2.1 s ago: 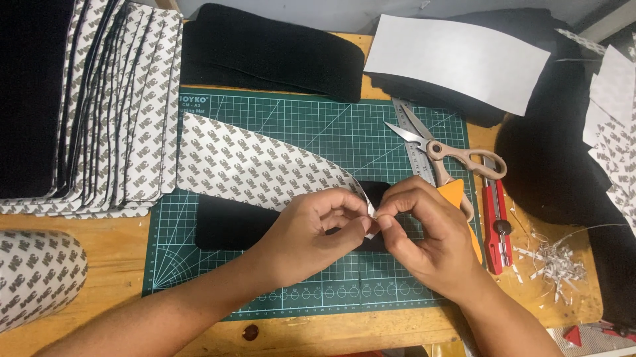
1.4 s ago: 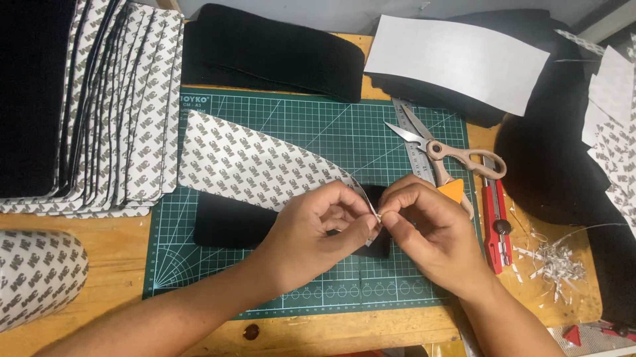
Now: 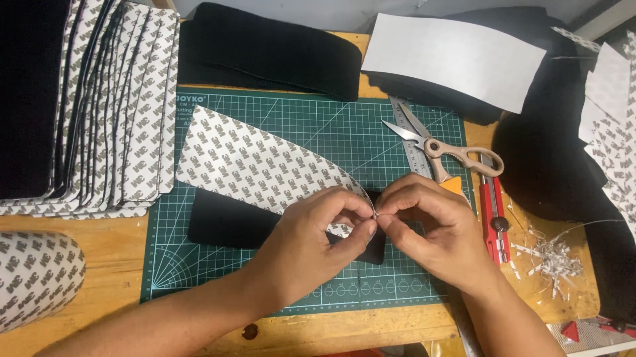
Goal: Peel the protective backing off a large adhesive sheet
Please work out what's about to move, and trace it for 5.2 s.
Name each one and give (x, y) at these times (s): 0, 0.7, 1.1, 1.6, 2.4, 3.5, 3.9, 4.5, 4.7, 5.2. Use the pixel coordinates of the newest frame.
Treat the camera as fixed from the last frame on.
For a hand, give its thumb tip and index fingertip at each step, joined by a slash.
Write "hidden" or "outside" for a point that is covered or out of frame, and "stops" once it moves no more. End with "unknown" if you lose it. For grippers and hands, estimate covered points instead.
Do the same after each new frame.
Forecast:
left hand: (372, 231)/(373, 221) (372, 229)/(371, 221) (369, 226)/(371, 224) (371, 225)/(369, 225) (367, 217)/(363, 213) (364, 210)/(367, 197) (362, 208)/(364, 198) (363, 211)/(368, 188) (368, 217)/(361, 198) (366, 217)/(367, 217)
right hand: (379, 219)/(382, 218) (378, 218)/(380, 220) (383, 215)/(381, 218) (380, 215)/(378, 218) (375, 221)/(376, 213) (373, 220)/(382, 171) (382, 210)/(386, 163) (381, 210)/(374, 209) stops

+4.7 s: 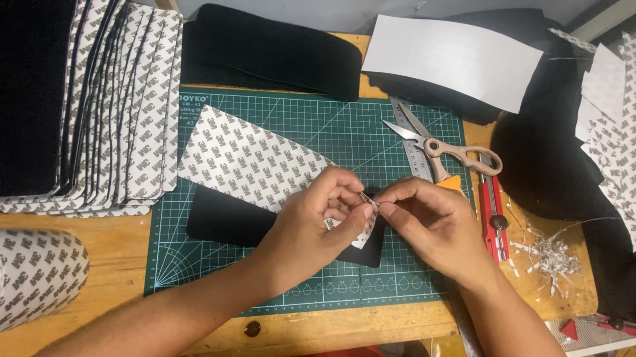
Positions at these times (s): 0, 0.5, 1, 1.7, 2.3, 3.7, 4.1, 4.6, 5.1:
left hand: (370, 213)/(364, 195) (369, 214)/(369, 214) (369, 208)/(369, 213) (367, 208)/(367, 212) (367, 208)/(369, 210) (368, 213)/(368, 216) stops

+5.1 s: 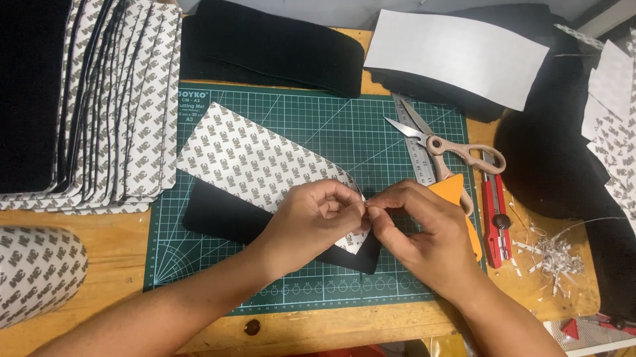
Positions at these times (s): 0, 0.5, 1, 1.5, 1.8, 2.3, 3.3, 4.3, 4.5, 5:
white adhesive sheet: (272, 171) (271, 171) (272, 171) (271, 169) (274, 167) (309, 166) (304, 175) (287, 179) stops
left hand: (362, 211)/(365, 213) (365, 211)/(365, 211) (361, 209)/(364, 210) (361, 206)/(366, 210) (365, 209)/(369, 208) (337, 160)/(334, 117) (296, 141)/(285, 139) (389, 217)/(381, 197) (383, 217)/(379, 202) (375, 219)/(374, 210)
right hand: (372, 210)/(372, 210) (375, 210)/(371, 208) (371, 212)/(368, 206) (366, 213)/(371, 209) (383, 196)/(383, 194) (421, 180)/(426, 175) (412, 184)/(407, 166) (404, 208)/(393, 182) (398, 207)/(391, 183) (392, 213)/(385, 189)

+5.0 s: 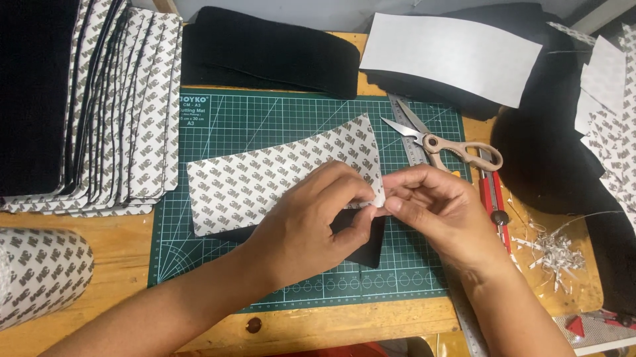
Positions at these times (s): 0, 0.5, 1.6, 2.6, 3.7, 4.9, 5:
left hand: (371, 213)/(370, 204) (370, 215)/(366, 209) (359, 211)/(361, 209) (360, 210)/(361, 205) (354, 196)/(365, 198) (346, 189)/(361, 179) (348, 189)/(360, 178)
right hand: (389, 208)/(382, 184) (382, 211)/(379, 191) (376, 209)/(375, 194) (374, 208)/(375, 193) (379, 202)/(382, 191) (381, 197)/(386, 188) (383, 197)/(388, 186)

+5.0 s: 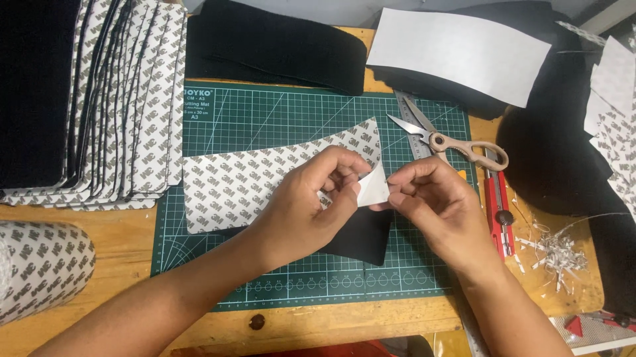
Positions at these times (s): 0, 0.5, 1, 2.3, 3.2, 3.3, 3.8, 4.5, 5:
white adhesive sheet: (283, 176) (284, 175) (284, 173) (375, 156) (422, 103) (423, 103) (440, 104) (448, 94) (463, 87)
printed backing paper: (283, 176) (284, 175) (284, 173) (345, 146) (304, 84) (300, 86) (299, 100) (297, 116) (293, 113)
black rectangular fabric piece: (356, 240) (356, 240) (356, 240) (356, 240) (356, 240) (356, 240) (356, 240) (309, 223) (292, 201)
left hand: (356, 186)/(368, 175) (362, 189)/(372, 173) (366, 190)/(376, 168) (320, 127)/(325, 106) (231, 89)/(228, 95) (227, 91)/(224, 98) (231, 127)/(227, 134) (236, 149)/(229, 164) (222, 148)/(219, 148)
right hand: (390, 195)/(395, 184) (394, 199)/(393, 179) (377, 208)/(383, 193) (433, 162)/(436, 160) (506, 123)/(520, 137) (506, 125)/(520, 136) (513, 121)/(528, 135) (523, 113)/(537, 127) (533, 112)/(546, 127)

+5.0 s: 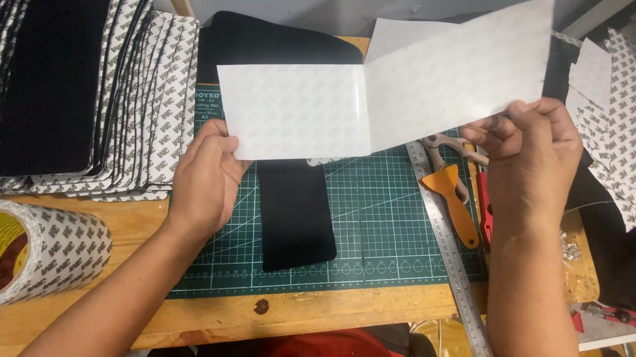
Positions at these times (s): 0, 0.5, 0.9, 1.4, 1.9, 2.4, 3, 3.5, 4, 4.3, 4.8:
white adhesive sheet: (447, 81) (492, 76) (513, 81) (539, 84) (531, 85) (443, 122) (427, 132) (498, 117) (442, 117) (443, 109) (423, 97)
printed backing paper: (296, 111) (298, 109) (294, 115) (290, 97) (176, 89) (404, 93) outside outside outside outside hidden
left hand: (232, 142)/(229, 141) (217, 137)/(214, 131) (202, 147)/(195, 152) (173, 130)/(175, 130) (89, 113)/(92, 109) unknown
right hand: (513, 104)/(525, 116) (580, 108)/(594, 105) (622, 97)/(616, 97) outside (623, 133)/(630, 121) (519, 144)/(530, 151) (504, 146)/(509, 149) (521, 141)/(529, 148) (525, 138)/(536, 144) (526, 130)/(531, 134) (500, 106)/(520, 115)

